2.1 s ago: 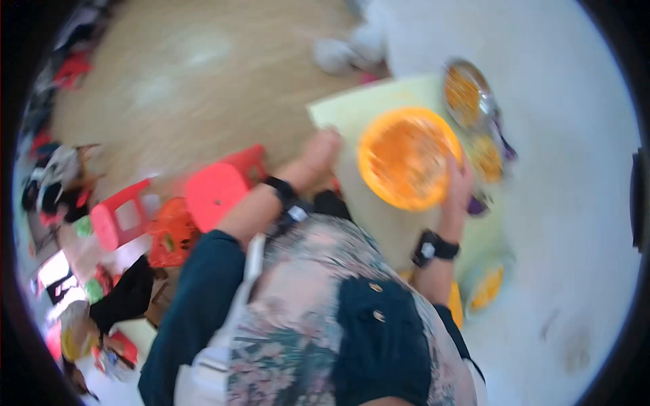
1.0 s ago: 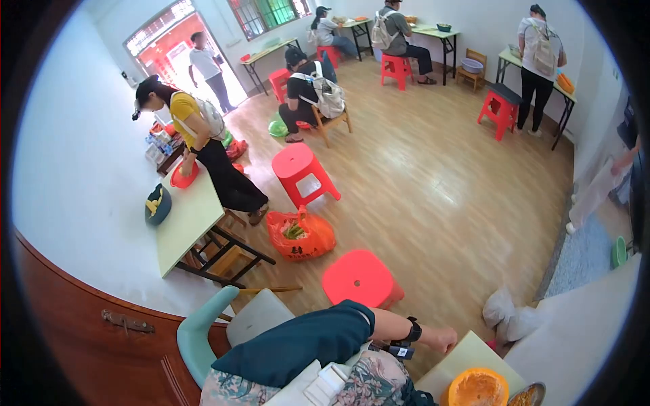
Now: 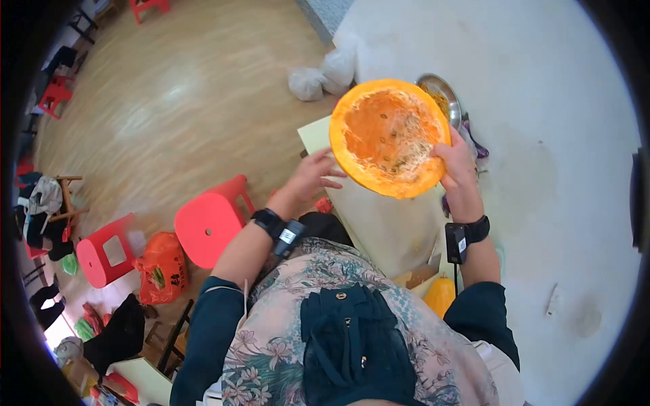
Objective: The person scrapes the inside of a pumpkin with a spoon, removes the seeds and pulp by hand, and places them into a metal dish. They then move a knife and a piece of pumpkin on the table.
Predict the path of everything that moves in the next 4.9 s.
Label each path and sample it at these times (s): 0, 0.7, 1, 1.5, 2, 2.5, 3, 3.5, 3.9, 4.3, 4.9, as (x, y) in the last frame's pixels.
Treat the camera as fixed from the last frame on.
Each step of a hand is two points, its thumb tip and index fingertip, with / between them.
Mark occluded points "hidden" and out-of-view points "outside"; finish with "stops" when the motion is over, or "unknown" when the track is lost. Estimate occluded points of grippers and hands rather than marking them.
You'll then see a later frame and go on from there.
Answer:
left hand: (338, 159)/(344, 156) (355, 158)/(358, 151) (358, 165)/(362, 159) (367, 162)/(368, 159) (369, 159)/(369, 157) (371, 159)/(371, 157) (371, 160)/(372, 157) stops
right hand: (430, 152)/(430, 118) (424, 144)/(418, 112) (425, 133)/(417, 114) (452, 120)/(443, 112) (459, 136)/(455, 129) (423, 156)/(427, 144) (425, 156)/(430, 154) (426, 160)/(427, 160) (418, 165)/(416, 163) (407, 163)/(406, 159) (402, 137)/(406, 124)

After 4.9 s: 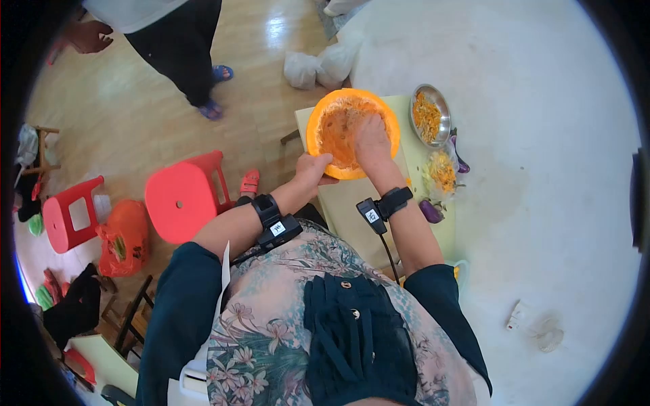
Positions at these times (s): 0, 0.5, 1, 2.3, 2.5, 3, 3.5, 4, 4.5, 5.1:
hollowed orange pumpkin half: (352, 133) (353, 136) (350, 134) (349, 135) (350, 137) (353, 138) (357, 141) (361, 144) (365, 148) (368, 154)
left hand: (329, 157)/(331, 153) (328, 157)/(331, 153) (325, 154)/(326, 150) (323, 153)/(321, 140) (322, 155)/(319, 138) (323, 153)/(321, 134) (327, 155)/(321, 131) (331, 153)/(322, 127) (334, 152)/(331, 126) (336, 156)/(336, 124)
right hand: (363, 136)/(369, 122) (341, 149)/(342, 148) (360, 126)/(363, 105) (358, 106)/(358, 103) (357, 101)/(357, 102) (323, 124)/(325, 129) (349, 102)/(350, 107) (362, 129)/(364, 123) (343, 169)/(345, 167) (338, 150)/(341, 145)

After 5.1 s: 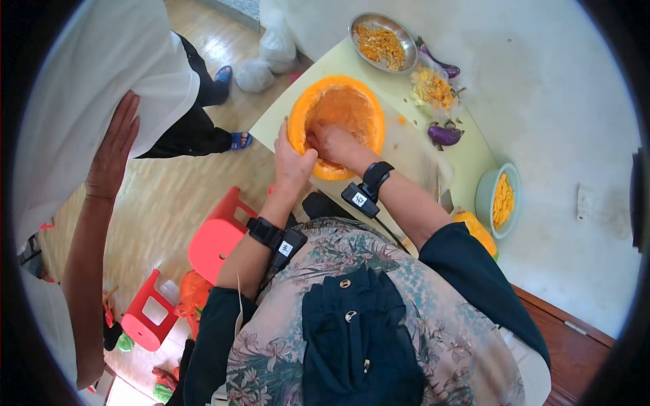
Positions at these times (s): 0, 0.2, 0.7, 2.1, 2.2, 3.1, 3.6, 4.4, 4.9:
left hand: (308, 149)/(290, 121) (309, 145)/(286, 119) (296, 139)/(277, 126) (297, 151)/(288, 130) (298, 150)/(288, 128) (298, 147)/(284, 124) (306, 140)/(288, 118) (306, 128)/(297, 102) (305, 126)/(299, 101)
right hand: (310, 139)/(312, 131) (305, 142)/(310, 140) (307, 161)/(314, 163) (448, 93)/(450, 93) (447, 93)/(449, 92) (459, 84)/(460, 88) (398, 110)/(389, 105) (340, 151)/(330, 152) (340, 157)/(343, 157)

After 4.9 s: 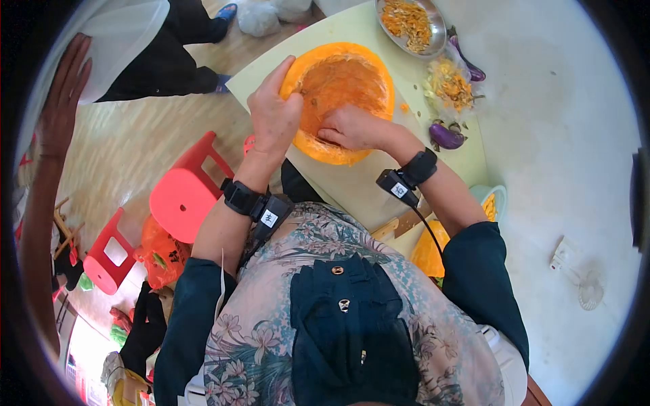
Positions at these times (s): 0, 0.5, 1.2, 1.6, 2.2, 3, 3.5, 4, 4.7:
right hand: (324, 136)/(328, 135) (323, 139)/(336, 142) (381, 115)/(385, 128) (339, 119)/(344, 119) (306, 123)/(315, 136) (318, 141)/(337, 151) (477, 83)/(471, 87) (474, 90)/(473, 88) (476, 87)/(476, 94)

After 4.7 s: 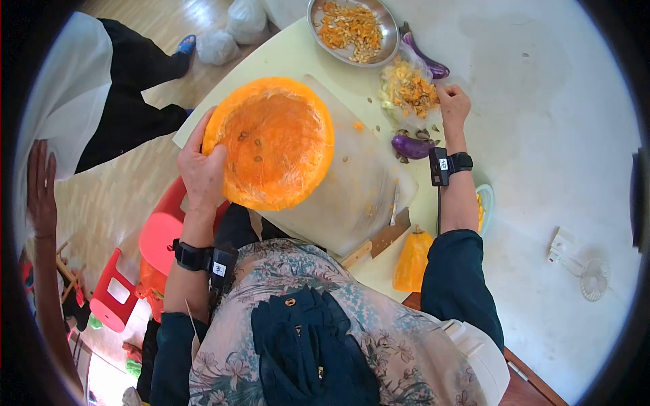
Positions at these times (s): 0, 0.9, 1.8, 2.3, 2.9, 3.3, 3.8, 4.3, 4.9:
left hand: (216, 147)/(214, 110) (216, 144)/(212, 111) (221, 141)/(215, 110) (222, 142)/(217, 107) (221, 144)/(216, 109) (220, 142)/(214, 108) (218, 139)/(212, 105) (225, 136)/(220, 104) (222, 133)/(220, 100)
right hand: (438, 86)/(441, 92) (429, 88)/(435, 84) (360, 114)/(354, 103) (268, 129)/(269, 126) (254, 129)/(255, 128) (256, 148)/(257, 147) (252, 180)/(257, 177) (258, 194)/(280, 200) (424, 99)/(426, 97)

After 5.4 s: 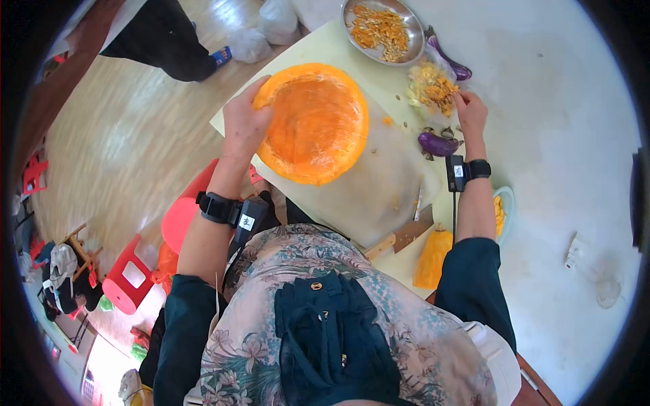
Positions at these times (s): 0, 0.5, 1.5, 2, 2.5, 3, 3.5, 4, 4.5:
hollowed orange pumpkin half: (311, 124) (310, 121) (306, 126) (306, 125) (307, 127) (309, 125) (312, 127) (324, 134) (324, 133)
left hand: (266, 106)/(266, 79) (269, 98)/(275, 71) (272, 97)/(280, 70) (272, 96)/(281, 71) (277, 96)/(287, 71) (277, 95)/(286, 71) (280, 98)/(289, 74) (292, 103)/(302, 79) (292, 104)/(301, 79)
right hand: (452, 96)/(458, 89) (303, 116)/(298, 112) (315, 123)/(310, 121) (323, 108)/(314, 97) (321, 109)/(319, 105) (333, 129)/(332, 127) (331, 118)/(326, 113) (337, 153)/(334, 149) (335, 149)/(327, 147)

